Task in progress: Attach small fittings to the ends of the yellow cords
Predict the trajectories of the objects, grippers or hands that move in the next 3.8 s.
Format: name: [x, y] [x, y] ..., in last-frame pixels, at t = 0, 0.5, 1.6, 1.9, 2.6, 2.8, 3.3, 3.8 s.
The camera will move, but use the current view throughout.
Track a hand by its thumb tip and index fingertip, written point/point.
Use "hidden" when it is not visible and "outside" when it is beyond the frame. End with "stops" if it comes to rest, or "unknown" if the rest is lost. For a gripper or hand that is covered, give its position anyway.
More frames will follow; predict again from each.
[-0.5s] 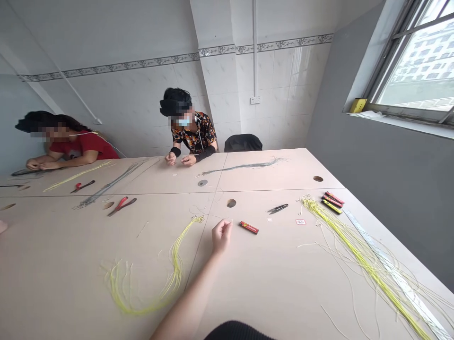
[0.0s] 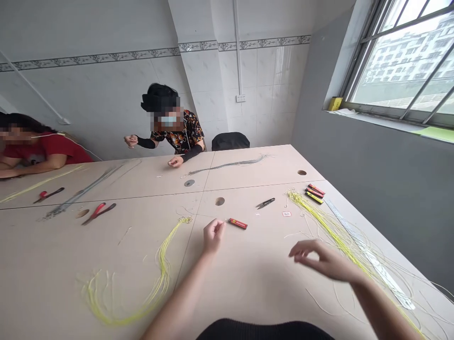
red lighter with black top: [315, 194] [315, 194] [255, 216] [247, 219] [245, 225] stops
thin cord with small fitting: [223, 222] [224, 223] [226, 221] [233, 218] [237, 225] stops
left hand: [225, 223]/[220, 232] [225, 224]/[221, 233] [227, 222]/[224, 232] [233, 218]/[233, 226] [236, 224]/[234, 233] stops
right hand: [294, 258]/[290, 259] [314, 191]/[312, 191] [252, 220]/[257, 224] [244, 217]/[249, 228] unknown

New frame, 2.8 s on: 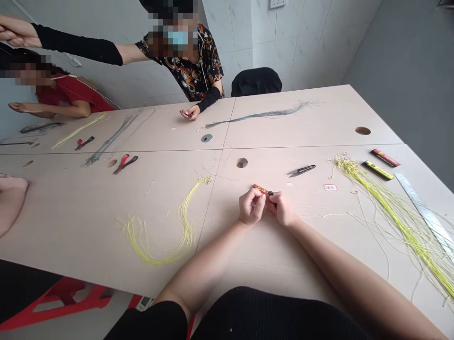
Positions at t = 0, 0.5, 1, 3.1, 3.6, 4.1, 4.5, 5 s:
red lighter with black top: [272, 197] [270, 198] [270, 198] [378, 162] stops
red lighter with black top: [385, 158] [385, 158] [385, 158] [377, 146] [274, 194] [272, 194] [277, 198] [272, 200]
thin cord with small fitting: [263, 195] [263, 195] [264, 196] [257, 187] [258, 188] [260, 189] [261, 192] [263, 194]
right hand: [267, 196]/[276, 208] [265, 195]/[276, 208] [264, 193]/[277, 208] [368, 145]/[374, 148] [272, 194]/[272, 199] [270, 187]/[265, 201] [272, 191]/[277, 206] [266, 195]/[277, 209]

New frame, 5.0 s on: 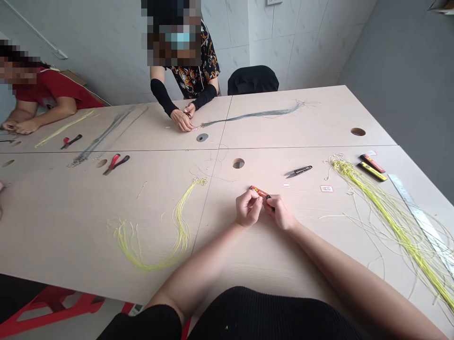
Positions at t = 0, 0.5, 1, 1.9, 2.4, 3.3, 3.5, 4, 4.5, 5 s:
red lighter with black top: [270, 202] [269, 201] [270, 201] [270, 201] [270, 200] [286, 198] [284, 198] [283, 198] [289, 200] [288, 199]
right hand: [264, 197]/[275, 211] [263, 195]/[275, 210] [263, 196]/[275, 210] [263, 195]/[275, 209] [262, 198]/[275, 208] [268, 192]/[265, 193] stops

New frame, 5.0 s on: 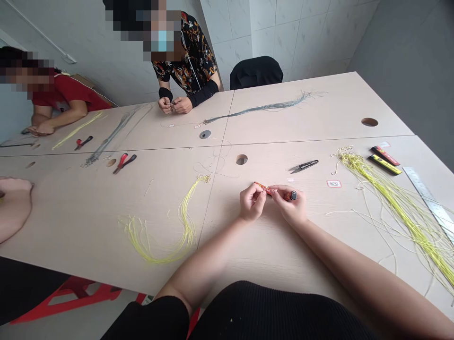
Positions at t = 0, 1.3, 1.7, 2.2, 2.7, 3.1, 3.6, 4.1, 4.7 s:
left hand: [266, 191]/[260, 200] [267, 191]/[265, 197] [267, 192]/[271, 193] [269, 193]/[272, 195] [270, 194]/[268, 201] [269, 193]/[267, 200] [266, 190]/[264, 197] [263, 185]/[260, 194] [267, 189]/[266, 198]
right hand: [270, 189]/[268, 190] [273, 187]/[273, 191] [276, 191]/[274, 191] [275, 193]/[275, 192] [272, 190]/[272, 194] [273, 192]/[272, 195] [275, 189]/[278, 193] [275, 185]/[277, 189] [271, 190]/[271, 190]

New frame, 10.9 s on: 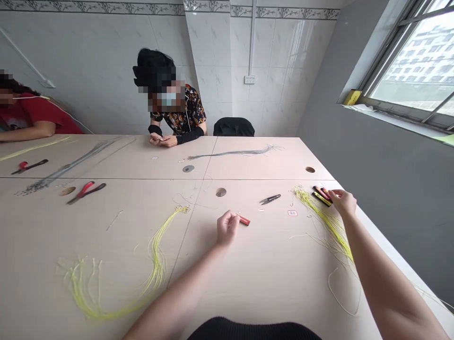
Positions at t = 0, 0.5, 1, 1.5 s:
red lighter: [243, 220] [242, 220] [308, 178] [334, 193]

